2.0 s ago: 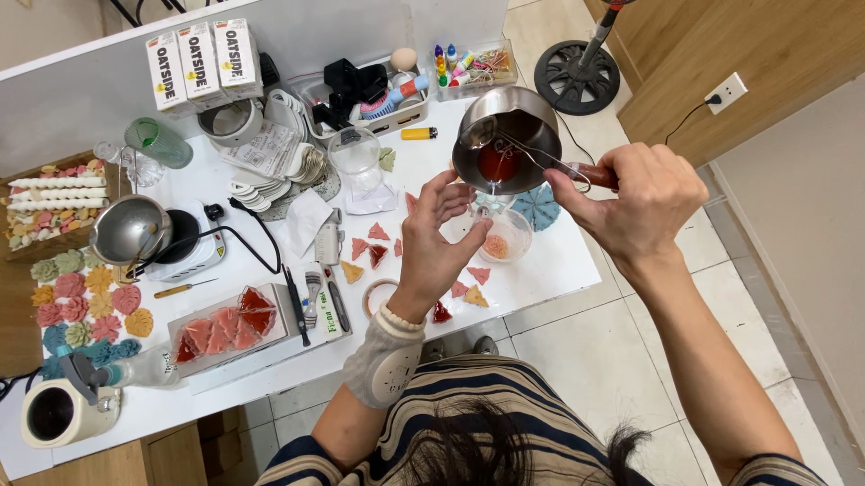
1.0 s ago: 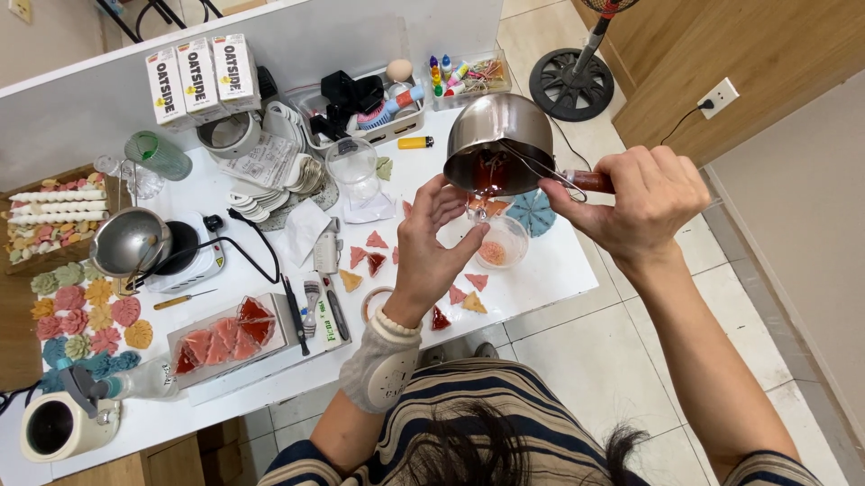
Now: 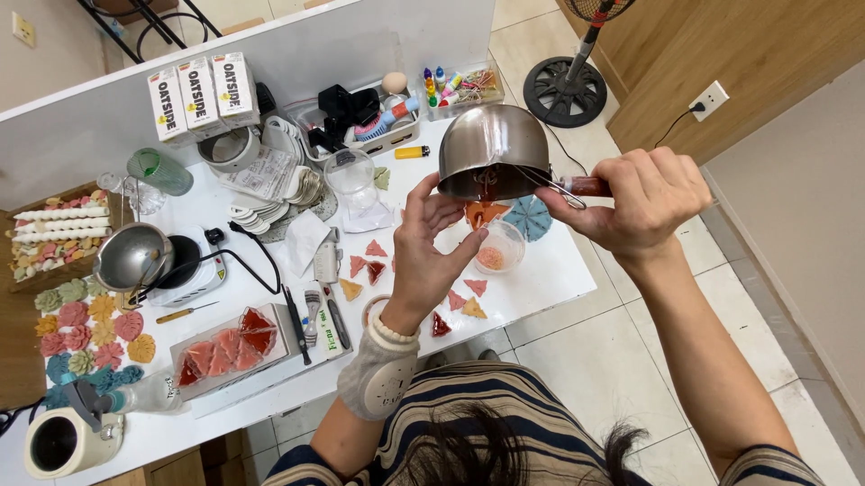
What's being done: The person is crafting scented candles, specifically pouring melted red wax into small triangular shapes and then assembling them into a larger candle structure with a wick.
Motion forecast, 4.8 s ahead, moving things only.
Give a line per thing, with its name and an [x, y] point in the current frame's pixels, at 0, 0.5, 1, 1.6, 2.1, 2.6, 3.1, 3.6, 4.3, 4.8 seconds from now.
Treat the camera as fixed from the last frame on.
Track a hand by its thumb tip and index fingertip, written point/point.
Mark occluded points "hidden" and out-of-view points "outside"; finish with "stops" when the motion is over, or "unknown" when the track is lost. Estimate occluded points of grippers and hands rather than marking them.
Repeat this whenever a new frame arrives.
small steel saucepan with wooden handle: [493, 153] [493, 157] [498, 159] [501, 158] [500, 158] [499, 158] [496, 153] [498, 155] [509, 162] [521, 165]
clear triangular tree mold: [484, 213] [485, 218] [488, 222] [491, 220] [491, 219] [489, 220] [485, 218] [486, 219] [493, 229] [496, 232]
left hand: [486, 231]/[442, 171] [488, 235]/[442, 173] [491, 240]/[447, 178] [494, 237]/[452, 174] [493, 237]/[452, 175] [491, 240]/[447, 179] [486, 238]/[443, 176] [488, 238]/[445, 174] [495, 246]/[455, 187] [499, 251]/[458, 189]
right hand: [540, 186]/[602, 190] [540, 190]/[602, 195] [544, 194]/[609, 200] [546, 187]/[611, 195] [548, 182]/[611, 192] [546, 186]/[614, 195] [543, 185]/[611, 194] [545, 185]/[613, 193] [550, 187]/[605, 200] [567, 197]/[615, 207]

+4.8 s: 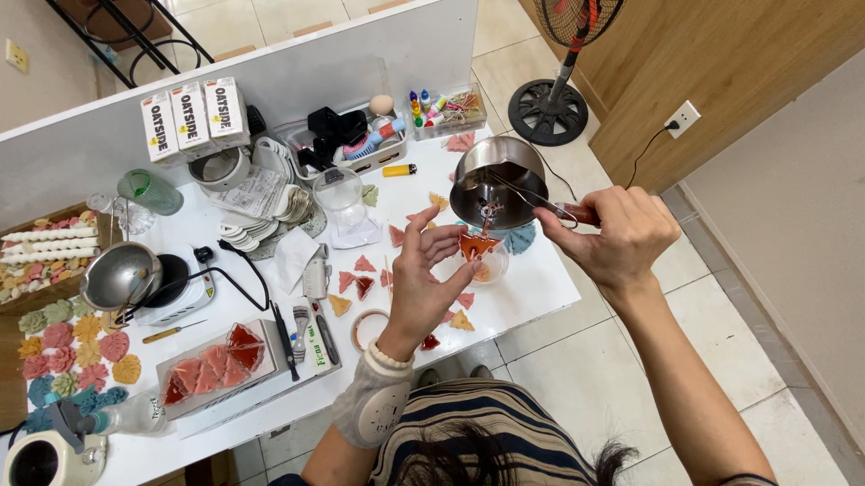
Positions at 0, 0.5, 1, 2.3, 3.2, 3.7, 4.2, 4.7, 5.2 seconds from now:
small steel saucepan with wooden handle: [499, 182] [491, 182] [493, 179] [525, 265] [529, 273] stops
metal spoon with wire handle: [522, 190] [515, 192] [517, 189] [526, 275] hidden hidden hidden hidden hidden
clear triangular tree mold: [476, 246] [471, 243] [472, 240] [454, 278] [315, 396] [108, 440] [111, 386] [133, 363] [143, 364]
left hand: [478, 263]/[439, 206] [474, 262]/[435, 204] [475, 259]/[437, 200] [462, 296]/[420, 250] [320, 421]/[255, 407] [96, 470]/[41, 449] [97, 407]/[65, 381] [109, 384]/[79, 353] [117, 381]/[99, 350]
right hand: [540, 212]/[586, 220] [526, 207]/[580, 219] [530, 205]/[580, 217] [551, 280]/[548, 309] [391, 317]/[391, 313] [145, 381]/[136, 377] [111, 372]/[105, 363] [122, 355]/[123, 350] [138, 357]/[132, 348]

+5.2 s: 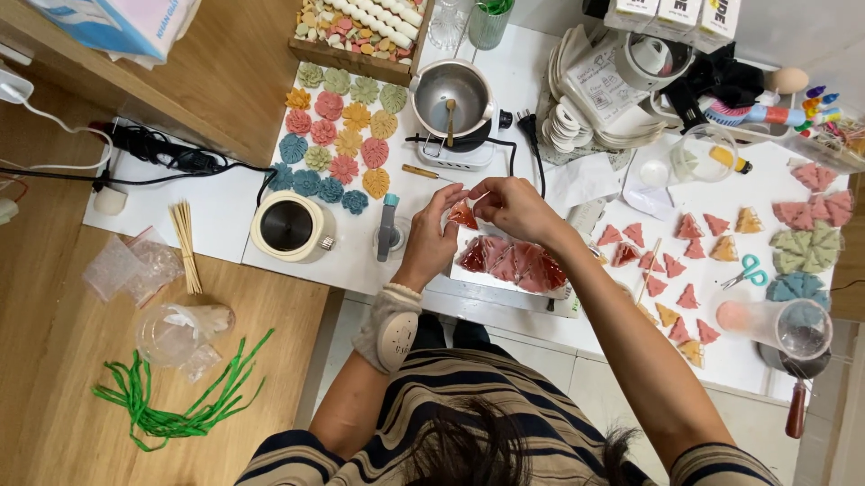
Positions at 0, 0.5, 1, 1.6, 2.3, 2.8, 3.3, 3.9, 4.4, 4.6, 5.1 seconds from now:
small steel saucepan with wooden handle: [796, 355] [796, 355] [796, 355] [796, 355] [796, 355] [796, 355] [796, 355] outside [760, 369] [687, 359] [538, 295]
metal spoon with wire handle: hidden hidden hidden hidden hidden hidden [796, 373] [828, 397] [719, 341] [663, 318] [551, 297]
clear triangular tree mold: [464, 215] [465, 219] [471, 227] [473, 231] [471, 238] stops
left hand: [454, 223]/[461, 185] [449, 222]/[470, 189] [460, 224]/[481, 190] [448, 234]/[471, 200] [524, 248]/[542, 224] [699, 348]/[723, 340] [805, 425]/[769, 406] [855, 479]/[842, 482] [745, 463]/[736, 464] [654, 438]/[649, 438] [472, 364]/[478, 363]
right hand: [482, 212]/[473, 198] [486, 216]/[481, 203] [502, 218]/[491, 214] [511, 227]/[498, 223] [631, 307]/[628, 296] [806, 453]/[797, 446] outside outside [844, 438]/[834, 442] [780, 409]/[774, 403] [613, 369]/[621, 375]

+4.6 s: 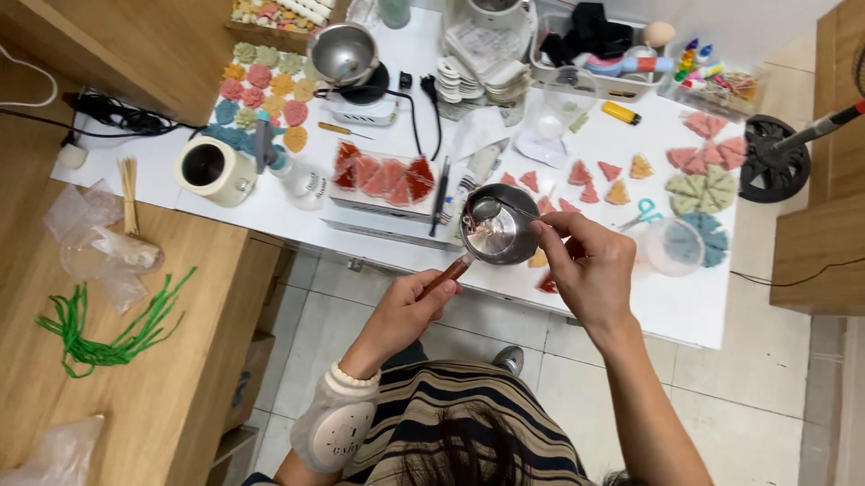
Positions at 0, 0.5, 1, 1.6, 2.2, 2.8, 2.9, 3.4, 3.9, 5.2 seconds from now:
small steel saucepan with wooden handle: [500, 224] [351, 157] [339, 150] [327, 150] [333, 149] [329, 148] [324, 147] [325, 150] stops
metal spoon with wire handle: [507, 211] [392, 184] [385, 157] [375, 178] [376, 164] [379, 161] [381, 168] [375, 154] [366, 159] [368, 166]
left hand: [451, 282]/[460, 295] [273, 200]/[295, 216] [268, 197]/[294, 212] [262, 200]/[286, 215] [267, 200]/[290, 213] [265, 203]/[289, 217] [262, 203]/[285, 215] [263, 205]/[284, 219] stops
right hand: [536, 227]/[537, 227] [366, 178]/[373, 182] [347, 160]/[354, 167] [344, 173]/[352, 182] [343, 167]/[346, 167] [352, 164]/[357, 172] [355, 169]/[361, 175] [350, 159]/[354, 164] [330, 162]/[336, 167] [336, 173]/[340, 174]

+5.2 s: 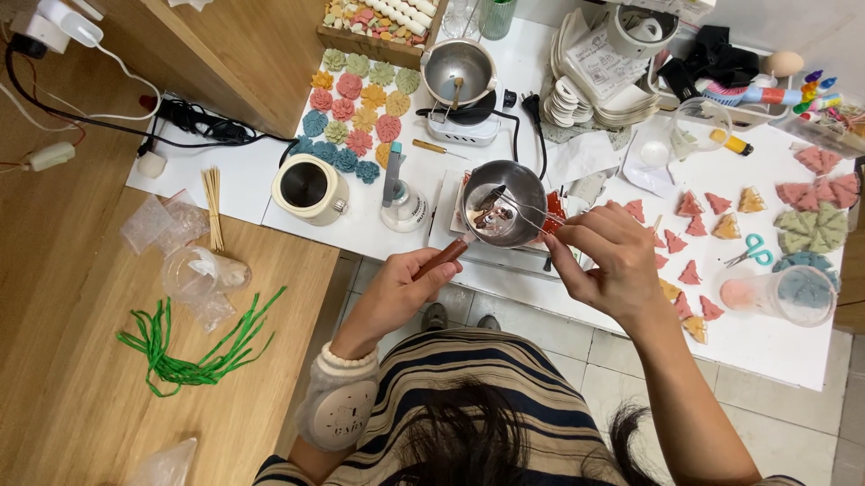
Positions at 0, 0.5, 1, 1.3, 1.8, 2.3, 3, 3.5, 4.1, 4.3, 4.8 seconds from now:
small steel saucepan with wooden handle: [504, 204] [507, 206] [507, 207] [510, 209] [505, 206] [505, 206] [503, 207] [502, 206] [477, 215] [438, 230] [299, 267]
metal spoon with wire handle: [516, 205] [521, 204] [519, 197] [525, 198] [534, 225] [530, 214] [513, 221] [509, 209] [498, 214] [462, 230] [321, 257]
left hand: [453, 267]/[461, 275] [455, 267]/[464, 274] [458, 268]/[466, 273] [458, 270]/[466, 275] [453, 267]/[461, 274] [453, 267]/[461, 275] [456, 270]/[458, 283] [455, 271]/[462, 277] [433, 285]/[446, 287] [407, 309]/[423, 309] [290, 345]/[320, 341]
right hand: [550, 237]/[558, 240] [557, 233]/[562, 235] [541, 235]/[554, 244] [551, 231]/[565, 245] [568, 252]/[586, 266] [567, 247]/[580, 256] [575, 211]/[571, 238] [550, 232]/[549, 239] [549, 219]/[543, 200] [522, 242]/[519, 221] [400, 241]/[417, 197]

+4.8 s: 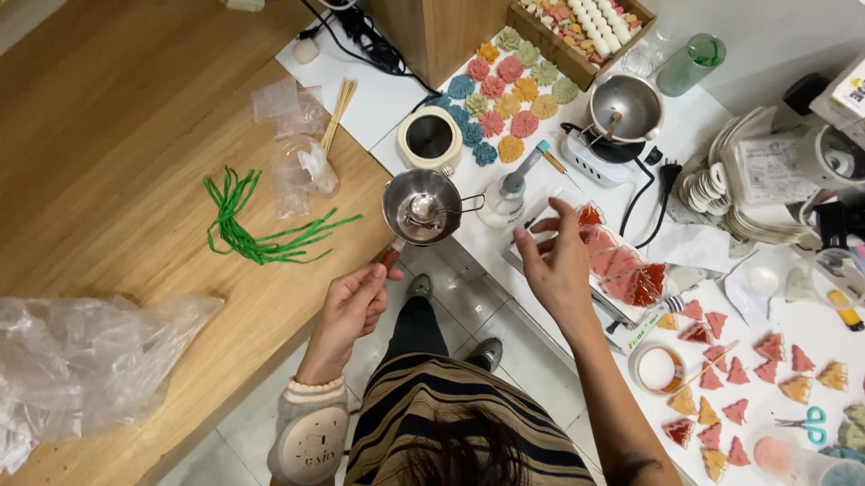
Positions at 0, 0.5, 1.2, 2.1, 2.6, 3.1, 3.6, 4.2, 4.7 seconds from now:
small steel saucepan with wooden handle: [422, 207] [446, 120] [563, 76] [508, 88] [428, 134] [427, 127] stops
metal spoon with wire handle: [445, 208] [467, 132] [578, 94] [526, 103] [438, 144] stops
clear spray bottle with grey trigger: [506, 197] [506, 191] [785, 88] [699, 113] stops
left hand: [379, 269]/[401, 280] [381, 142]/[394, 164] [512, 78]/[516, 109] [457, 101]/[467, 124] [388, 153]/[398, 168] [370, 158]/[363, 141] [409, 159]/[412, 163] [499, 249]/[502, 247] [570, 336]/[571, 328]
right hand: [518, 232]/[552, 201] [513, 168]/[534, 171] outside [637, 78]/[646, 83] [456, 154]/[469, 176] [436, 221]/[450, 228] [424, 250]/[441, 247] [602, 333]/[605, 340] [624, 334]/[647, 318]

